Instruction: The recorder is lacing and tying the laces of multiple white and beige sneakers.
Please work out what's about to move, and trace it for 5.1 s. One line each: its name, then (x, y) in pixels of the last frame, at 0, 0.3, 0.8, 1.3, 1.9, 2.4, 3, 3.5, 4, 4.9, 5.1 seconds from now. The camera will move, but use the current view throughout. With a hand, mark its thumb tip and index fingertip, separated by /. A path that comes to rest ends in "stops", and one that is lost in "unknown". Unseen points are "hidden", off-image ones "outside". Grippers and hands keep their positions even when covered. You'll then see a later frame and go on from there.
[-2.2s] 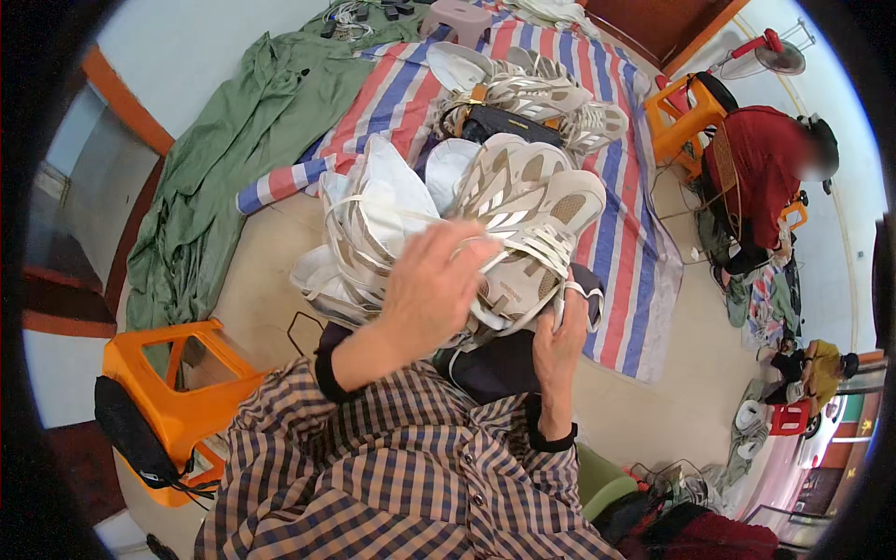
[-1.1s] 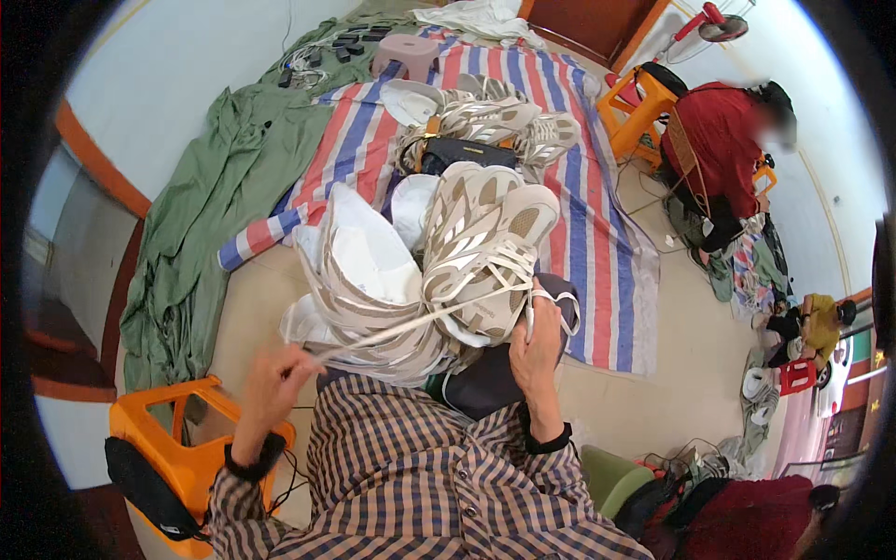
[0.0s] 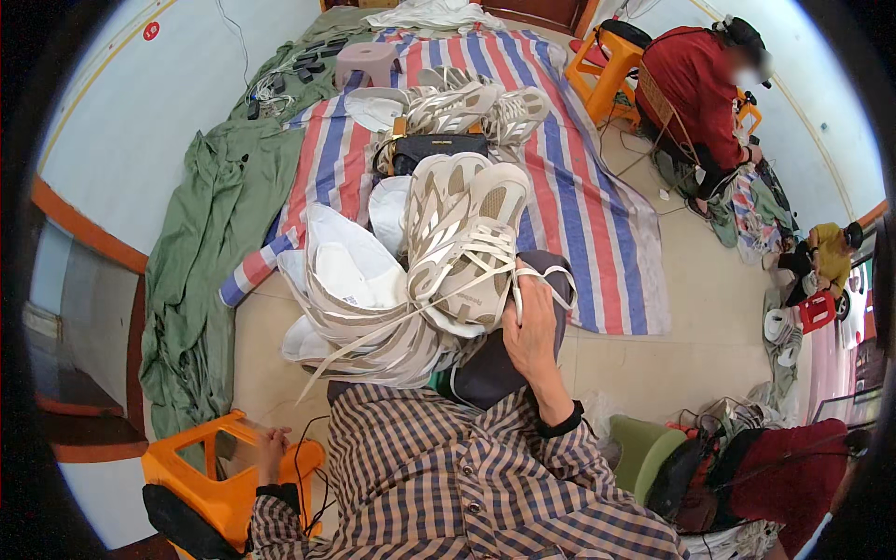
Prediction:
white shoelace: (484, 260) (486, 259) (481, 255) (487, 253) (474, 240) (484, 248) (486, 244) (487, 240) (480, 239) (466, 238) (475, 239)
left hand: (279, 428)/(289, 433) (281, 437)/(290, 442) (143, 338)/(153, 339) (107, 171)/(116, 170) (418, 339)/(411, 346) (451, 249)/(446, 249) (452, 264)/(445, 260) (464, 267)/(453, 256) (445, 256)/(444, 246) (408, 247)/(412, 240) (423, 254)/(428, 239)
right hand: (515, 307)/(522, 264) (526, 321)/(531, 289) (465, 291)/(458, 264) (471, 287)/(472, 267) (508, 250)/(498, 229) (526, 327)/(518, 316) (525, 328)/(520, 317) (528, 327)/(522, 316) (529, 330)/(521, 317) (498, 327)/(502, 312) (500, 326)/(506, 313)

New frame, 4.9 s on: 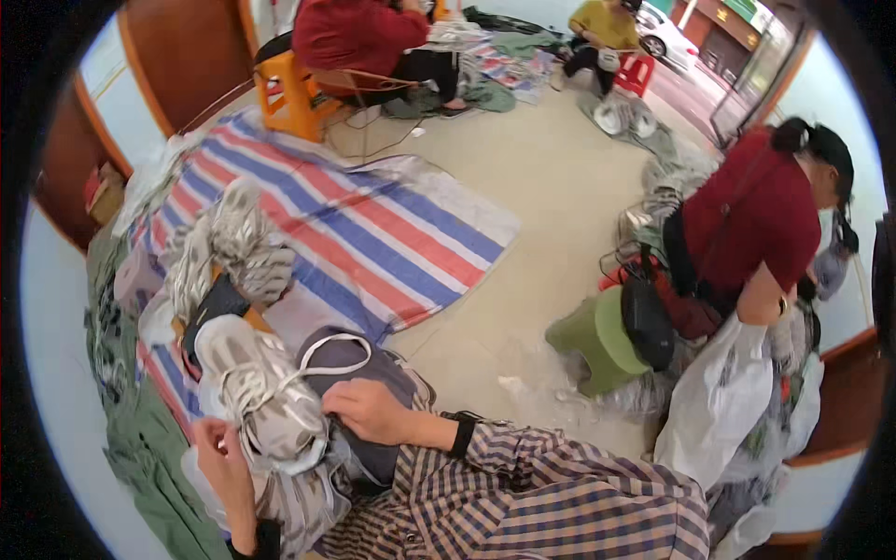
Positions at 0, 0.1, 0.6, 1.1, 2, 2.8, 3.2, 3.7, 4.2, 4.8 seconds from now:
left hand: (232, 435)/(228, 429) (239, 434)/(229, 423) (240, 428)/(239, 424) (249, 430)/(242, 426) (346, 491)/(349, 485) (337, 484)/(334, 480) (332, 449)/(329, 445) (331, 450)/(323, 448) (357, 449)/(353, 427) (331, 451)/(336, 447)
right hand: (343, 416)/(328, 408) (342, 415)/(330, 406) (339, 416)/(326, 407) (340, 417)/(330, 410) (350, 393)/(341, 399) (360, 404)/(357, 367) (348, 449)/(337, 441) (344, 452)/(331, 437) (366, 444)/(363, 443) (346, 464)/(334, 449)

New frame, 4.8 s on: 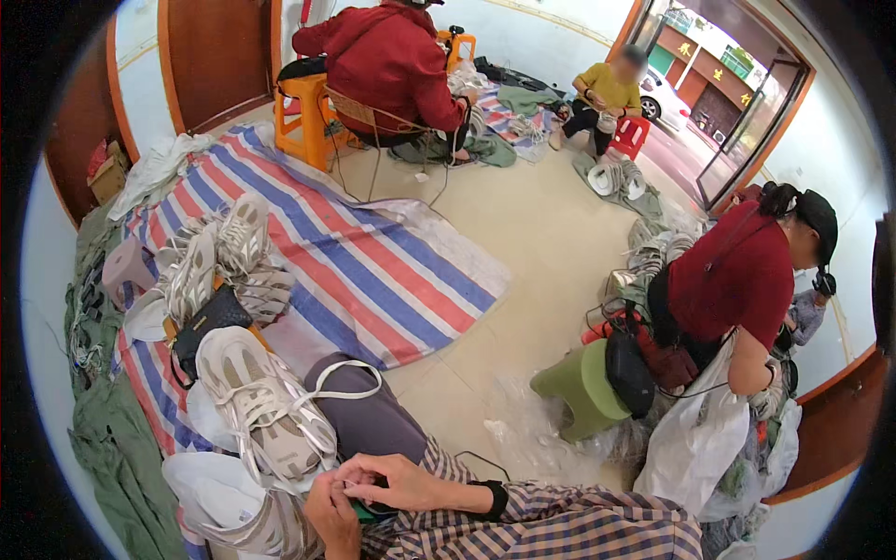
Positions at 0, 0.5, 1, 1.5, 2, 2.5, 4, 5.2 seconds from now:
left hand: (334, 477)/(336, 474) (334, 479)/(323, 465) (326, 473)/(333, 471) (327, 476)/(333, 473) (326, 476)/(329, 473) (336, 481)/(343, 477) (419, 523)/(433, 524) (249, 487)/(260, 478)
right hand: (351, 491)/(337, 475) (343, 482)/(330, 472) (353, 432)/(346, 423) (351, 425)/(343, 417) (347, 422)/(338, 411) (347, 418)/(340, 406) (349, 452)/(327, 436) (326, 431)/(307, 420)

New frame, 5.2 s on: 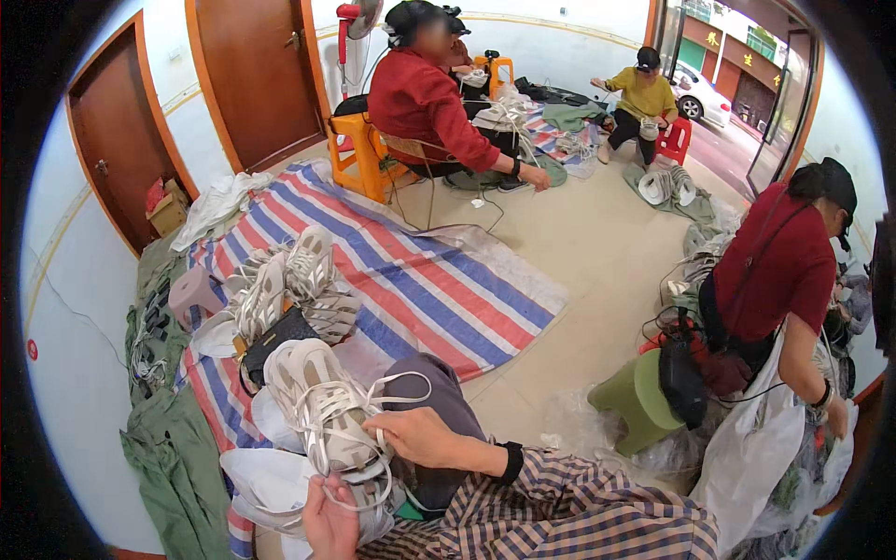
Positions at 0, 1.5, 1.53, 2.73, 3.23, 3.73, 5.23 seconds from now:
white shoelace: (336, 409) (340, 416) (340, 418) (321, 421) (319, 424) (318, 422) (309, 420)
white and beige sneaker upper: (333, 409) (331, 416) (331, 416) (323, 420) (320, 421) (318, 420) (289, 430)
left hand: (306, 481)/(318, 474) (350, 468)/(357, 469) (349, 468)/(357, 469) (326, 473)/(340, 468) (333, 470)/(347, 467) (340, 468)/(354, 463) (361, 487)/(374, 482)
right hand: (385, 434)/(369, 424) (490, 375)/(474, 375) (480, 379)/(466, 379) (360, 421)/(353, 414) (359, 419)/(345, 409) (357, 433)/(344, 425) (294, 386)/(286, 367)

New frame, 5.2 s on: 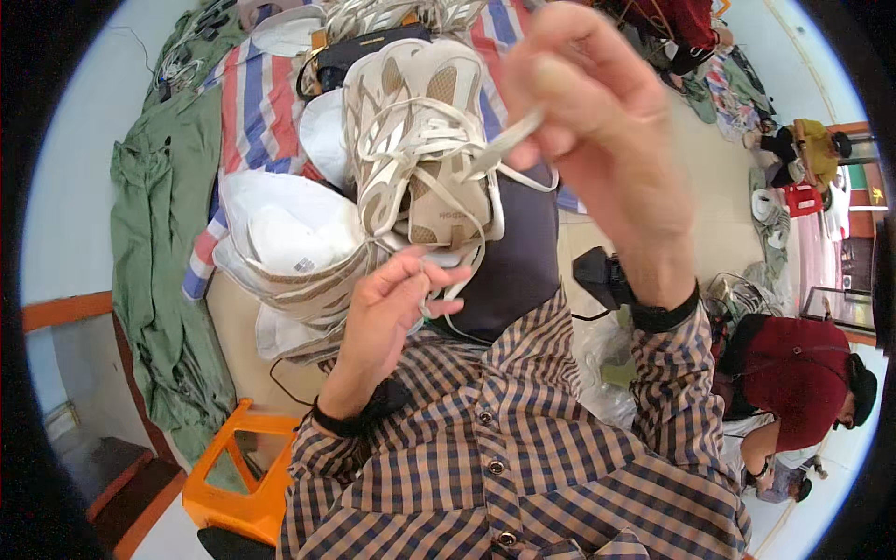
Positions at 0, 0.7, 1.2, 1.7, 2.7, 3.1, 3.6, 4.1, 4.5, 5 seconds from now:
white shoelace: (441, 147) (463, 158) (468, 160) (446, 165) (440, 148) (457, 119) (427, 153) (433, 151) (435, 152) (449, 150)
white and beige sneaker upper: (437, 144) (463, 154) (461, 153) (456, 160) (435, 159) (450, 123) (442, 144) (429, 153) (434, 155) (445, 159)
left hand: (420, 275)/(441, 276) (412, 177)/(409, 173) (404, 187)/(413, 180) (406, 177)/(413, 162) (418, 164)/(418, 150) (432, 158)/(429, 142) (413, 204)/(411, 178) (364, 205)/(374, 181) (416, 212)/(426, 202) (396, 162)/(433, 130)
right hand: (532, 74)/(528, 39) (694, 182)/(676, 151) (674, 193)/(664, 162) (510, 219)/(500, 181) (471, 223)/(468, 160) (493, 182)/(491, 147) (451, 201)/(456, 162) (573, 197)/(571, 182) (473, 193)/(480, 172) (573, 217)/(571, 201)

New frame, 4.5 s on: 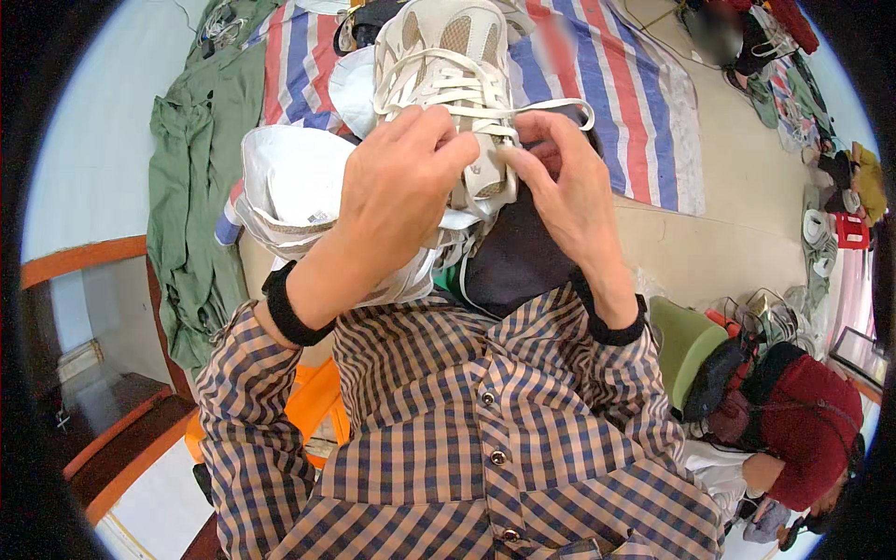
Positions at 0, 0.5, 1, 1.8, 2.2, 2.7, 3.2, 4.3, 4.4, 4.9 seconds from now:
white shoelace: (473, 104) (486, 100) (489, 108) (468, 104) (464, 103) (455, 107) (465, 98) (460, 100) (466, 106) (494, 117)
white and beige sneaker upper: (465, 101) (476, 103) (479, 109) (460, 108) (462, 103) (448, 111) (455, 103) (461, 102) (464, 104) (472, 102)
left hand: (448, 165)/(459, 156) (427, 109)/(468, 78) (433, 149)/(460, 123) (445, 155)/(448, 137) (437, 176)/(429, 155) (455, 218)/(446, 179) (413, 174)/(443, 168) (353, 153)/(372, 133) (342, 153)/(350, 127) (463, 99)/(482, 87)
right hand: (512, 152)/(522, 131) (620, 194)/(620, 177) (532, 183)/(530, 144) (520, 157)/(517, 152) (509, 157)/(506, 129) (491, 165)/(491, 122) (514, 163)/(503, 136) (512, 175)/(501, 150) (552, 196)/(538, 174) (573, 256)/(565, 248)

